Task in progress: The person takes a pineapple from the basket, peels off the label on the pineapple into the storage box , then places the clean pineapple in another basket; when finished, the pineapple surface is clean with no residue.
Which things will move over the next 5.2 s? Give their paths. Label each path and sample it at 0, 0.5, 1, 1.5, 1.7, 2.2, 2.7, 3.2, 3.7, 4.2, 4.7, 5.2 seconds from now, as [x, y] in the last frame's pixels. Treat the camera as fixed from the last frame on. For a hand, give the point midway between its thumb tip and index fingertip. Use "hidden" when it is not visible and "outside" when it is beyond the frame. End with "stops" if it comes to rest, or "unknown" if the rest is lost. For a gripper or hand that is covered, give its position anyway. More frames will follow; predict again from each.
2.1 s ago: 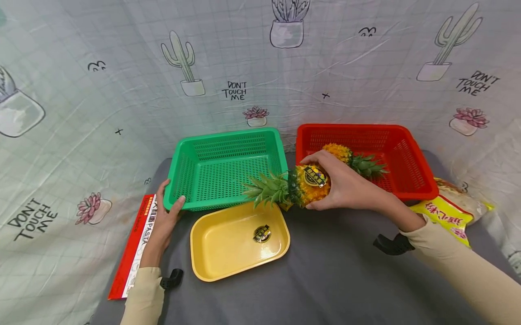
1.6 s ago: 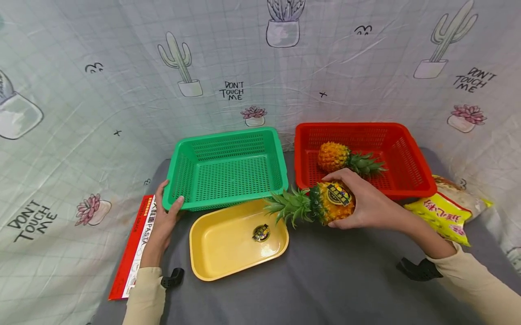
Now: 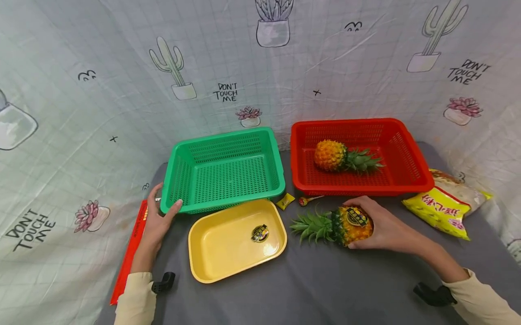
round black and gold label: [357, 218] [358, 220] [357, 219] [357, 221] [357, 220] [357, 221] [358, 222] [357, 222] [356, 218] [312, 207] [270, 217] [246, 229]
left hand: [168, 192] [181, 183] [268, 199] [321, 206] [334, 208] [348, 215] [348, 216] [350, 216] [346, 215] [303, 204] [262, 215] [238, 228]

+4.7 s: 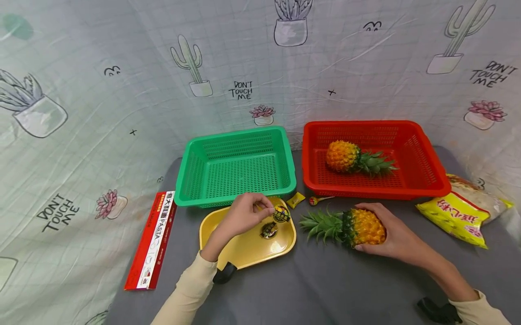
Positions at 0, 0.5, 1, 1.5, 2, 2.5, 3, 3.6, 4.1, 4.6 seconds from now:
small pineapple: [353, 227] [353, 226] [353, 226] [353, 226] [352, 227] [350, 228] [350, 228] [355, 227] [362, 221] [370, 211]
round black and gold label: [281, 214] [256, 225] [249, 230] stops
left hand: [273, 212] [248, 223] [242, 227] [238, 230] [241, 226] [252, 222] [263, 222] [271, 221] [243, 193] [201, 181]
right hand: [355, 225] [355, 225] [356, 225] [356, 225] [354, 226] [351, 229] [351, 230] [355, 228] [362, 223] [369, 213]

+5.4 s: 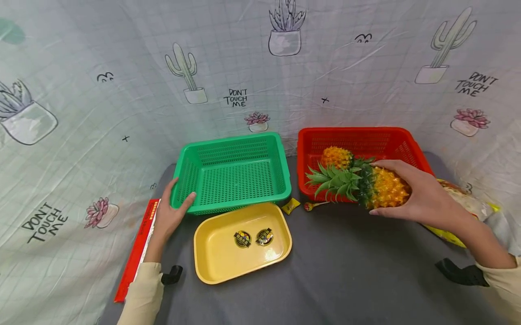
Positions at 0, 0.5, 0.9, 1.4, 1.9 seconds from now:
small pineapple: [371, 185] [363, 172] [357, 170] [361, 174] [360, 176]
right hand: [372, 190] [364, 173] [359, 172] [364, 176] [363, 177]

